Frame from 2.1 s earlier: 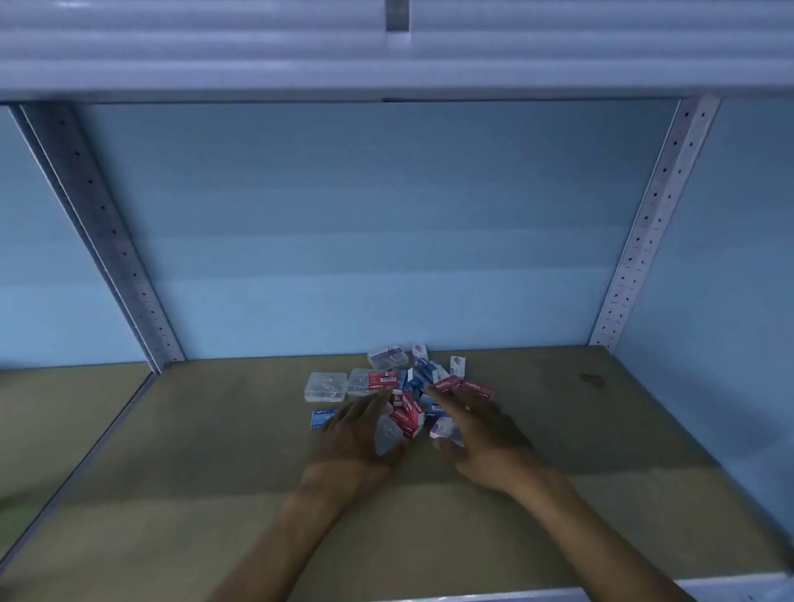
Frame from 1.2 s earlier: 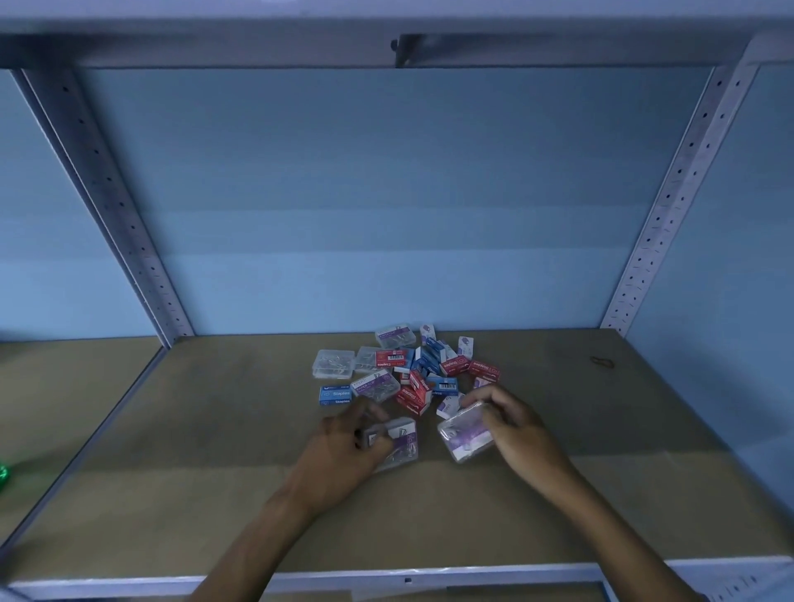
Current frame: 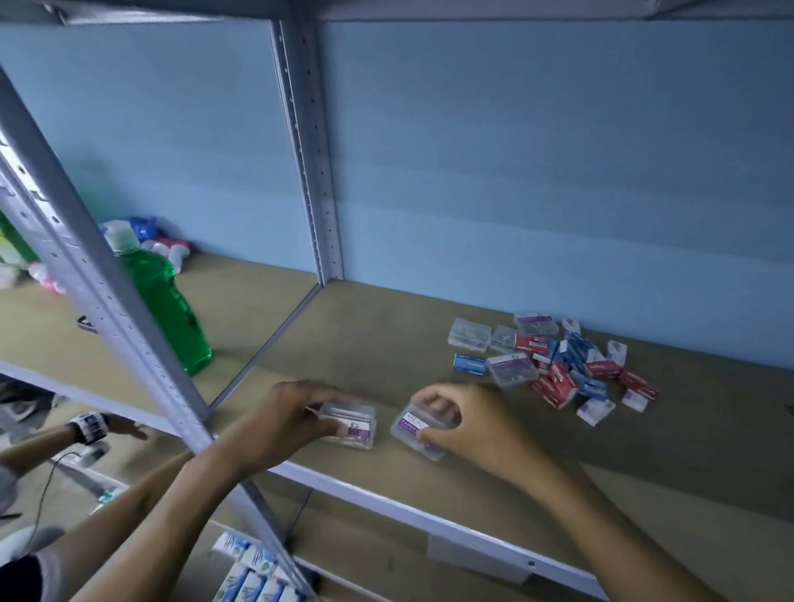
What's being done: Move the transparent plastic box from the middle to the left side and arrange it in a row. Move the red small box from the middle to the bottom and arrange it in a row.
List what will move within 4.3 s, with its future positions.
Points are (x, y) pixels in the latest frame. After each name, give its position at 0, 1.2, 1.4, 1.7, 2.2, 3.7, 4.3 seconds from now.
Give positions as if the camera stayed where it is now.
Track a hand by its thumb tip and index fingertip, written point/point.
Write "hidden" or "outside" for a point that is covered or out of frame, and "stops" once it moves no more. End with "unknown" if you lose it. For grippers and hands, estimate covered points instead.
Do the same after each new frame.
clear plastic box with purple label: (350, 425) (323, 435) stops
clear plastic box with purple label: (422, 429) (420, 455) stops
small red staples box: (547, 393) (547, 393) (547, 393) (547, 393) (547, 403) (508, 423) (493, 426)
small red staples box: (562, 380) (562, 380) (562, 380) (565, 380) (603, 422) (602, 458) (588, 470)
left hand: (340, 430)/(358, 404) (495, 397)/(508, 372) (546, 412)/(554, 394) (554, 429)/(557, 400) (545, 414)/(542, 377) (518, 428)/(516, 407) (487, 422)/(494, 408)
right hand: (420, 433)/(413, 406) (574, 407)/(568, 378) (575, 392)/(586, 369) (569, 381)/(573, 391) (620, 427)/(618, 425) (612, 474)/(615, 458) (587, 467)/(563, 428)

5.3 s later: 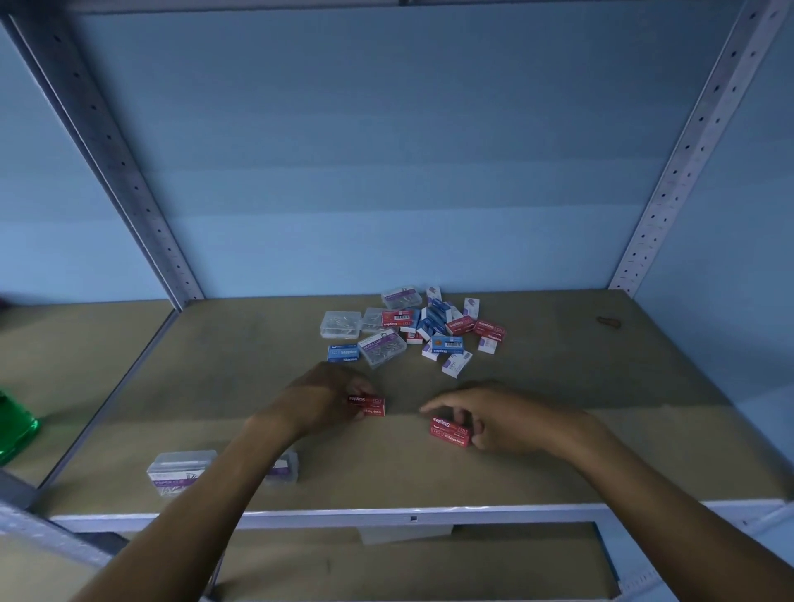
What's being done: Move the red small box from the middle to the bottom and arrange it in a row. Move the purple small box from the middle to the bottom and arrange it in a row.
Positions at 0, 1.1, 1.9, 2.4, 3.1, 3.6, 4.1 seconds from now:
small red staples box: (367, 405) (429, 468) stops
small red staples box: (450, 431) (489, 471) stops
small purple and white box: (431, 353) (431, 353) (431, 353) (431, 353) (431, 353) (431, 359) (433, 388)
small purple and white box: (457, 362) (457, 362) (457, 362) (457, 361) (457, 359) (483, 363) (489, 395)
small blue staples box: (447, 344) (447, 344) (447, 344) (447, 344) (449, 342) (455, 351) (461, 362)
left hand: (362, 408)/(376, 396) (433, 471)/(444, 458) (419, 391)/(411, 359) (391, 356)/(373, 325) (401, 361)/(394, 327) (438, 370)/(428, 346) (435, 394)/(431, 363)
right hand: (469, 432)/(422, 408) (495, 467)/(478, 463) (481, 411)/(474, 384) (439, 355)/(434, 339) (448, 371)/(447, 336) (474, 366)/(470, 357) (487, 411)/(468, 368)

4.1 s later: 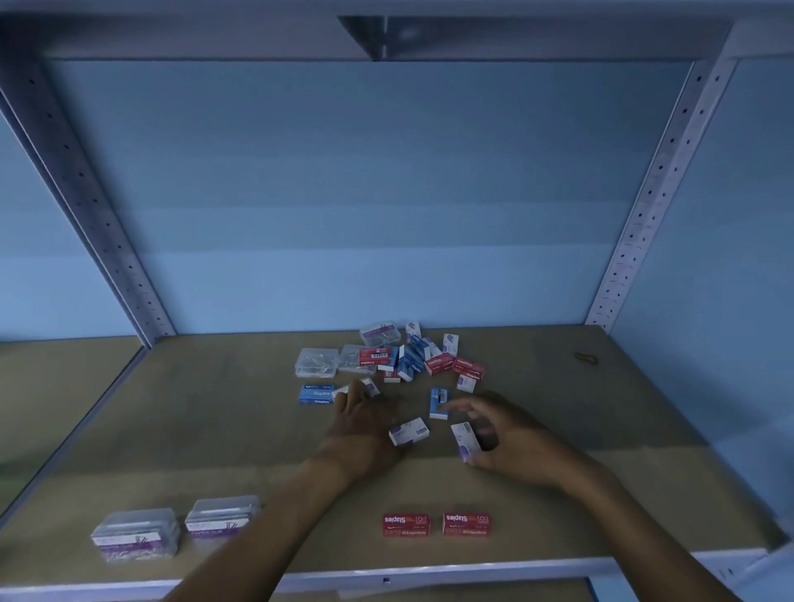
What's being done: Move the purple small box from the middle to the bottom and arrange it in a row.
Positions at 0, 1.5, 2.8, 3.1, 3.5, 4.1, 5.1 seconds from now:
small purple and white box: (409, 432) (393, 455) (390, 455) (384, 453) (384, 462) (341, 469) (298, 526)
small purple and white box: (465, 441) (458, 453) (447, 467) (447, 467) (447, 467) (412, 472) (348, 524)
left hand: (412, 438)/(408, 404) (396, 438)/(396, 412) (385, 441)/(391, 435) (388, 447)/(385, 433) (381, 436)/(416, 431) (343, 466)/(344, 447) (300, 515)/(299, 496)
right hand: (465, 457)/(444, 411) (464, 450)/(446, 444) (449, 467)/(436, 456) (450, 468)/(435, 459) (448, 469)/(435, 459) (411, 469)/(400, 462) (341, 520)/(338, 491)

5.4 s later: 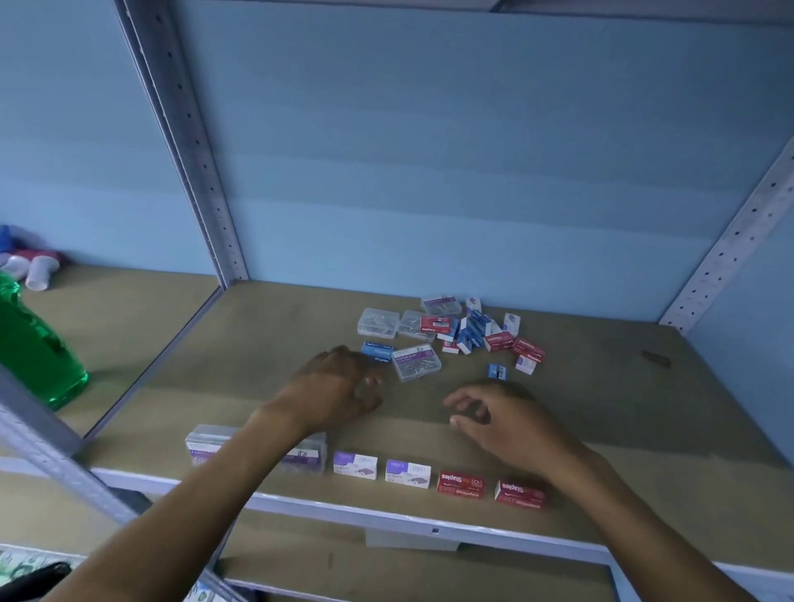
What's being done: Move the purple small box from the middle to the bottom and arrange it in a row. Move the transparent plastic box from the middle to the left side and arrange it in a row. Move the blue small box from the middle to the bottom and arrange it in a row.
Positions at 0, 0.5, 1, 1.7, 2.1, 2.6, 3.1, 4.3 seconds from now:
clear plastic box with purple label: (378, 323) (380, 322) (381, 313) (404, 402) (405, 404) (385, 395) (262, 388) (241, 396)
clear plastic box with purple label: (417, 361) (417, 362) (429, 360) (473, 422) (475, 420) (456, 416) (333, 395) (307, 399)
left hand: (382, 395)/(384, 378) (371, 325)/(374, 301) (378, 319)/(375, 304) (400, 374)/(405, 384) (405, 377)/(409, 387) (375, 395)/(389, 373) (248, 390)/(267, 371) (369, 351)/(382, 333)
right hand: (452, 419)/(445, 403) (425, 379)/(415, 335) (424, 386)/(418, 342) (463, 433)/(454, 405) (461, 430)/(457, 393) (454, 414)/(446, 401) (325, 392)/(323, 381) (490, 389)/(499, 354)

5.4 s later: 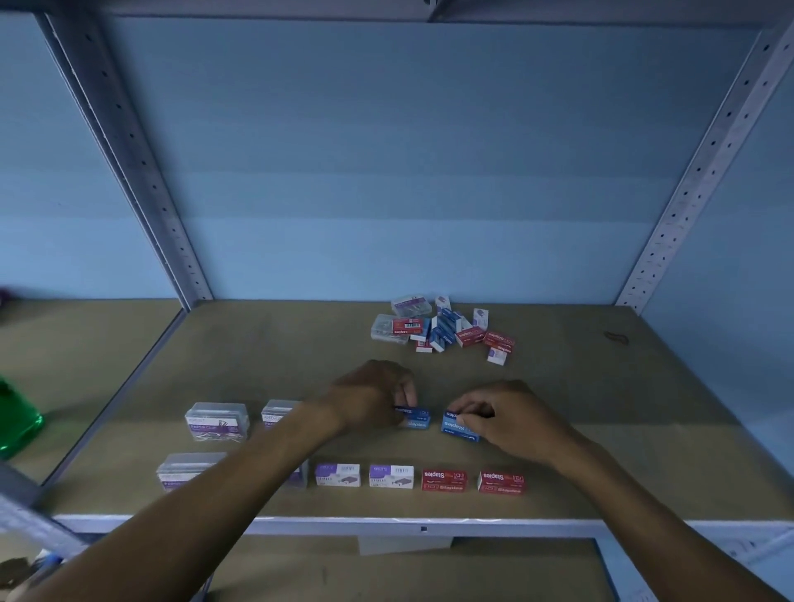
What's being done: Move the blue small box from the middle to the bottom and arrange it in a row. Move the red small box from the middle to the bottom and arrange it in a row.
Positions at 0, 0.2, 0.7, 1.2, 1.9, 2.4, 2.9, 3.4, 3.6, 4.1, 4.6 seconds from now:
small blue staples box: (413, 417) (411, 419) (411, 419) (409, 419) (475, 424) (571, 478) (565, 483) stops
small blue staples box: (460, 426) (460, 430) (468, 410) (467, 421) (536, 436) (607, 478) (614, 485) (607, 485) stops
small red staples box: (408, 326) (408, 326) (408, 326) (408, 326) (408, 326) (408, 326) (408, 326) (408, 326) (409, 326) (411, 330) (437, 404)
small red staples box: (499, 341) (499, 341) (499, 341) (499, 341) (499, 341) (499, 341) (499, 341) (499, 341) (500, 342) (512, 361) (513, 410)
left hand: (404, 416)/(412, 404) (394, 423)/(410, 402) (404, 424)/(414, 406) (400, 403)/(412, 398) (481, 423)/(483, 412) (577, 484)/(574, 474) (575, 463)/(559, 451) (401, 356)/(403, 325) (405, 337)/(406, 313) (408, 329)/(411, 323) (430, 390)/(439, 390)
right hand: (458, 415)/(448, 408) (456, 422)/(448, 410) (468, 415)/(456, 398) (479, 418)/(477, 407) (545, 436)/(534, 425) (623, 482)/(611, 470) (617, 464)/(605, 448) (507, 385)/(497, 373) (504, 354)/(500, 334) (514, 375)/(503, 362) (516, 416)/(508, 403)

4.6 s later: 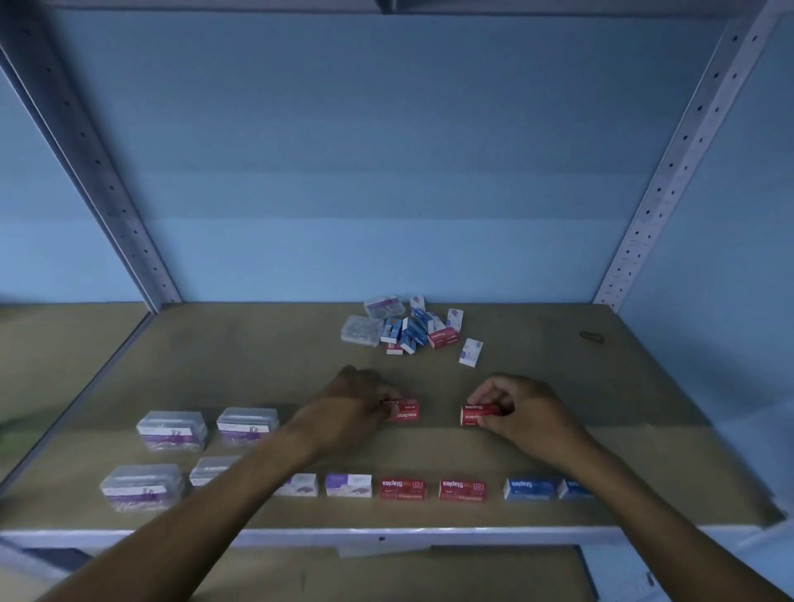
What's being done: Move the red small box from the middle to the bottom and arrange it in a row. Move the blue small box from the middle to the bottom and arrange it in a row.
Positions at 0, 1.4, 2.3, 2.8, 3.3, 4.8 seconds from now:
small red staples box: (401, 410) (395, 433) (410, 457) stops
small red staples box: (480, 415) (465, 440) (460, 458) stops
left hand: (392, 396)/(404, 396) (393, 432)/(396, 421) (406, 458)/(412, 450) (405, 474)/(403, 454) (417, 487)/(418, 467) (393, 352)/(390, 316)
right hand: (482, 421)/(473, 408) (447, 441)/(421, 391) (458, 455)/(447, 448) (476, 474)/(469, 463) (474, 492)/(466, 475) (416, 346)/(411, 329)

